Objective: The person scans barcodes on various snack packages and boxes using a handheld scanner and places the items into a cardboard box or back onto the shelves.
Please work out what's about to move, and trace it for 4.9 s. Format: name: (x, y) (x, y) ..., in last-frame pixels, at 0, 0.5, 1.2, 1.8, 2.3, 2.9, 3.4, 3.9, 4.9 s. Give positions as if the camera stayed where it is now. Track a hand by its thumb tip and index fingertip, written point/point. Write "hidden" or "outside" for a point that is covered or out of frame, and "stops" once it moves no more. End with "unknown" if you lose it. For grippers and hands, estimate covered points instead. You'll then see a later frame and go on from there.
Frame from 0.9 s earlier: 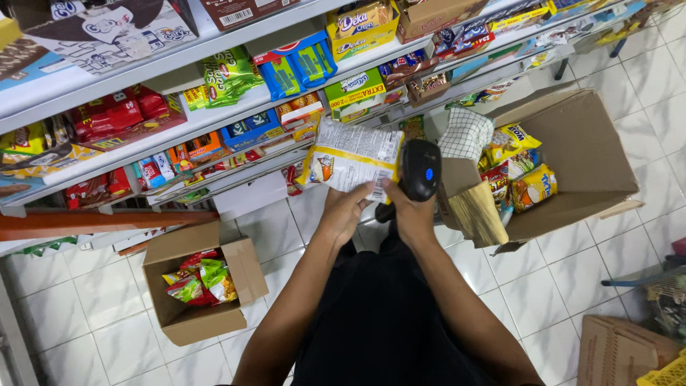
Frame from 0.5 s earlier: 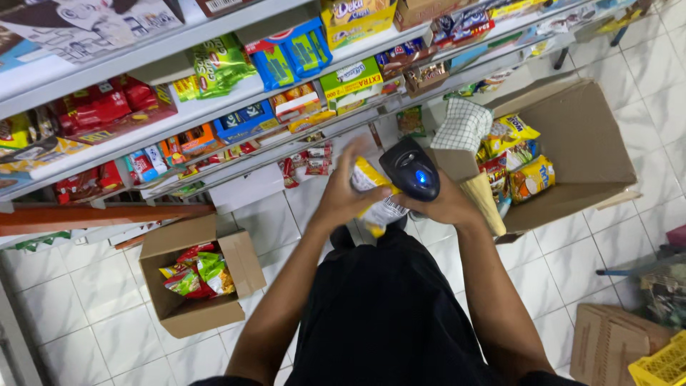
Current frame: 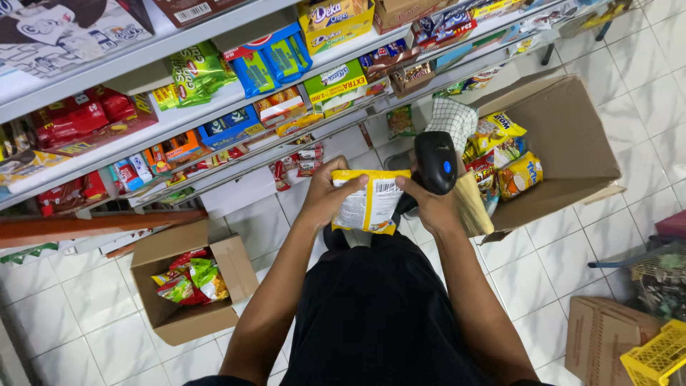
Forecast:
yellow TicTac snack bag: (368, 199) (385, 195) (387, 162) (416, 151) (534, 61) outside hidden hidden hidden
black handheld barcode scanner: (434, 164) (425, 166) (412, 202) (467, 150) (622, 78) outside hidden hidden hidden
left hand: (366, 180)/(347, 184) (391, 193)/(384, 186) (377, 152)/(376, 152) (431, 198)/(442, 191) (491, 103)/(490, 49) outside unknown
right hand: (399, 183)/(410, 170) (396, 189)/(406, 174) (402, 223)/(409, 207) (441, 161)/(443, 154) (543, 100)/(586, 42) outside unknown

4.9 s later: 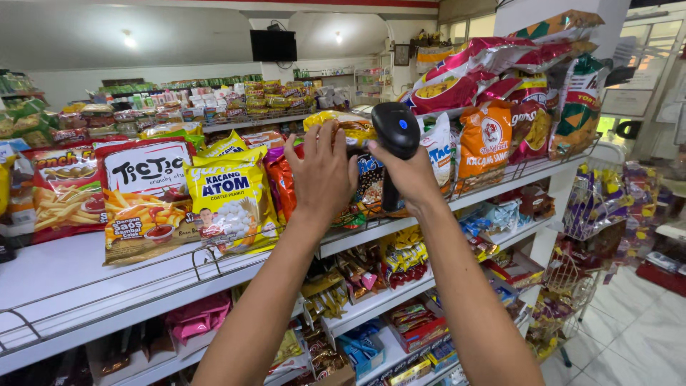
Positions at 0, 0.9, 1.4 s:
black handheld barcode scanner: (394, 133) outside outside
left hand: (354, 157)/(339, 130) outside outside
right hand: (370, 146)/(375, 144) outside outside

